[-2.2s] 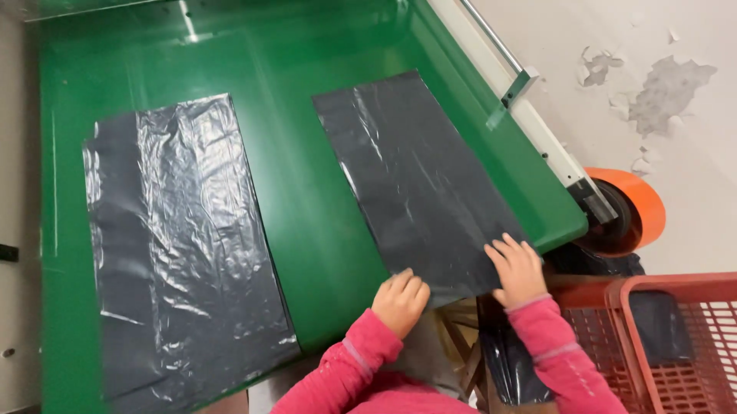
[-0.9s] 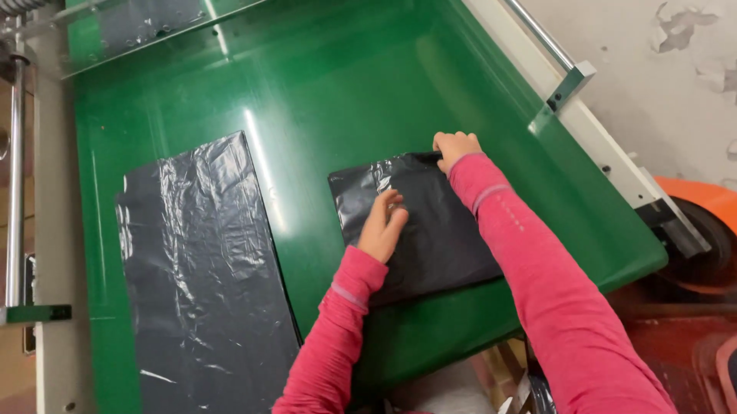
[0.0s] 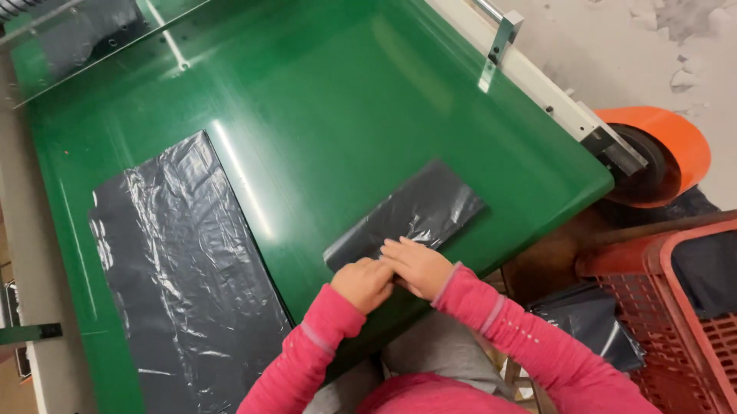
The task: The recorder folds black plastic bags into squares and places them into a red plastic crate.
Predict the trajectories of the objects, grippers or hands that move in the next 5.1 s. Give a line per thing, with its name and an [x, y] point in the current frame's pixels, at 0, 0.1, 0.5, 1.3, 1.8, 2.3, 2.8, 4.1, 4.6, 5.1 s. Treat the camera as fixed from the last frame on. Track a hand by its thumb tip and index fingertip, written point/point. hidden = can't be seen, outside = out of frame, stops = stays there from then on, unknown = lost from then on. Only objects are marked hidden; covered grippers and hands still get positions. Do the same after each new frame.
black plastic bag: [405, 224] [417, 227] [474, 244] [448, 238] stops
black plastic bag: [187, 282] [187, 282] [187, 282] [200, 352] [193, 360] [180, 378] [232, 337] [234, 339] [287, 331] [316, 313]
left hand: [386, 277]/[382, 276] [395, 264]/[397, 266] [428, 251]/[419, 247] outside outside outside [121, 384]/[116, 373] [208, 404]/[159, 390] [232, 343]/[260, 347] [292, 323]/[273, 325]
right hand: [402, 279]/[384, 256] [415, 286]/[401, 272] [496, 266]/[490, 255] outside outside outside [265, 285]/[264, 273] [296, 325]/[284, 321] [305, 373]/[293, 358] [338, 330]/[338, 314]

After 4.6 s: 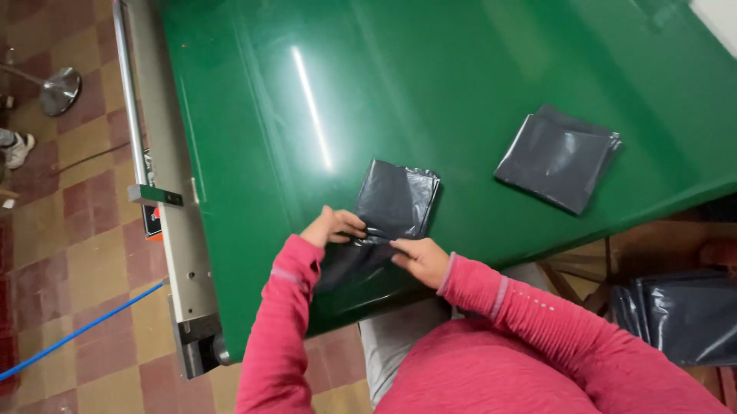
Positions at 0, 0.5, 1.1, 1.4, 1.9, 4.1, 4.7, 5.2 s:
black plastic bag: [386, 219] [423, 206] [691, 167] [611, 146] [613, 146] outside hidden hidden
black plastic bag: hidden hidden hidden hidden hidden [682, 100] [549, 173] [538, 169]
left hand: [340, 214]/[360, 227] [397, 208]/[380, 205] [558, 140]/[546, 135] [559, 136]/[554, 129] [578, 141]/[549, 124] [696, 245]/[711, 233] [496, 125]/[484, 117] [474, 120]/[460, 114]
right hand: [395, 261]/[386, 246] [432, 231]/[433, 219] outside [656, 143]/[681, 127] [641, 149]/[692, 115] unknown

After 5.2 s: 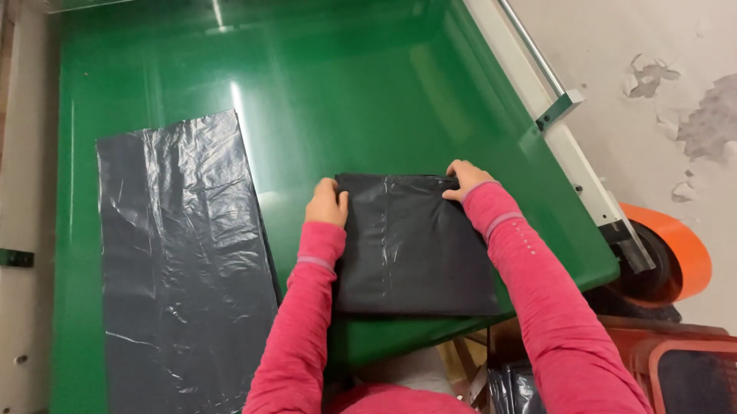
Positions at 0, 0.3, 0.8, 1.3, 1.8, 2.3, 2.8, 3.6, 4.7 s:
black plastic bag: [412, 245] [411, 241] [421, 277] [411, 289] [427, 292] [425, 312] [404, 291] stops
black plastic bag: [184, 265] [184, 265] [184, 265] [184, 265] [184, 265] [184, 265] [150, 286] [204, 249] [192, 288]
left hand: [350, 194]/[338, 186] [347, 217]/[371, 213] [383, 270]/[365, 242] [381, 347]/[371, 291] [388, 281]/[395, 299] [342, 363]/[321, 323] outside/[135, 408] [62, 240]/[52, 234] [69, 333]/[69, 306]
right hand: [445, 191]/[450, 170] [444, 194]/[444, 180] [479, 308]/[478, 294] [445, 293]/[471, 255] [430, 341]/[421, 325] [405, 367]/[429, 343] outside/[190, 392] [213, 197]/[216, 186] [236, 301]/[224, 300]

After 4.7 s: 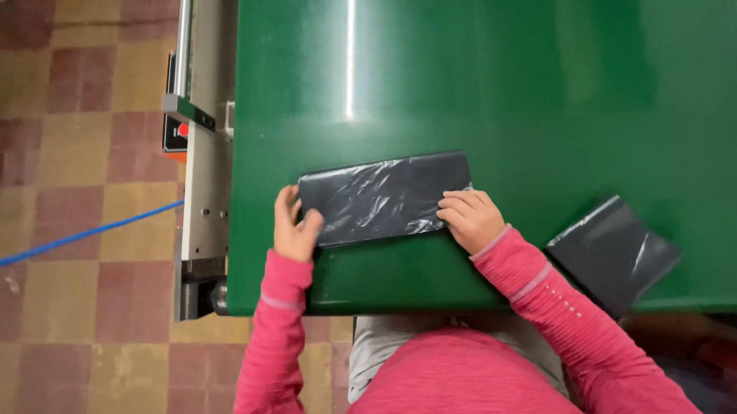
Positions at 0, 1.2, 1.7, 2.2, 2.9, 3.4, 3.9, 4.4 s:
black plastic bag: [614, 254] [614, 254] [614, 254] [694, 255] outside outside outside hidden
black plastic bag: [386, 198] [469, 227] outside outside outside outside outside outside
black plastic bag: hidden hidden hidden hidden hidden hidden [643, 2] outside
left hand: [313, 211]/[304, 189] [430, 214]/[414, 215] outside/[732, 254] [693, 229]/[659, 216] outside unknown
right hand: [449, 218]/[442, 214] [465, 233]/[469, 231] outside outside outside outside outside outside

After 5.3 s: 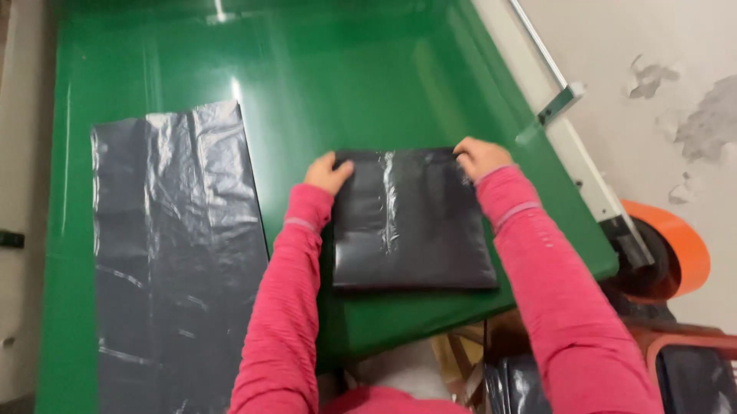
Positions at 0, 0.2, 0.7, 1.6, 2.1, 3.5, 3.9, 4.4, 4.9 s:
black plastic bag: [411, 219] [410, 227] [401, 222] [421, 244] [435, 263] [459, 262] stops
black plastic bag: [175, 259] [175, 259] [175, 259] [175, 259] [175, 259] [203, 341] [244, 259] [252, 264] [219, 277]
left hand: [350, 169]/[343, 172] [346, 173]/[336, 164] [417, 212]/[411, 194] [368, 284]/[368, 277] [407, 245]/[401, 256] outside [113, 246]/[105, 238] [136, 230]/[125, 228] [73, 284]/[142, 269]
right hand: [459, 158]/[460, 150] [439, 174]/[444, 152] [430, 172]/[435, 157] [424, 295]/[414, 261] [448, 300]/[440, 284] outside [244, 206]/[244, 197] [242, 207]/[244, 191] [234, 267]/[220, 264]

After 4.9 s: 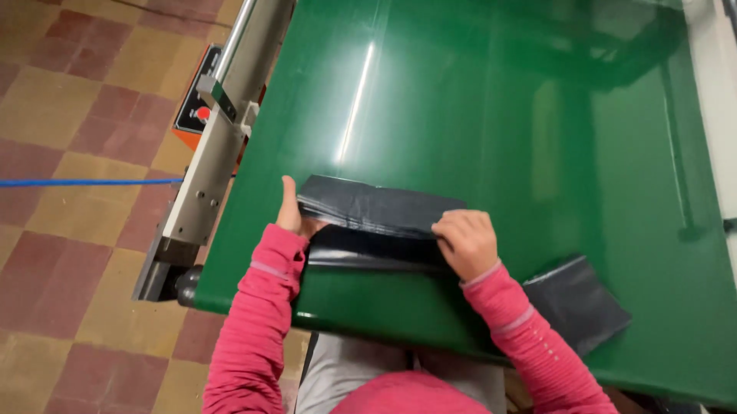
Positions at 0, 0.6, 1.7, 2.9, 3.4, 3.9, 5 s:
black plastic bag: [578, 305] [578, 305] [578, 305] outside outside outside hidden
black plastic bag: [380, 221] [406, 250] [611, 348] outside outside outside hidden
black plastic bag: hidden hidden hidden hidden hidden outside [670, 352]
left hand: [288, 178]/[333, 187] [350, 299]/[350, 295] [607, 356]/[596, 343] outside unknown
right hand: [441, 232]/[437, 226] [415, 317]/[406, 284] [637, 376]/[666, 363] outside outside outside outside

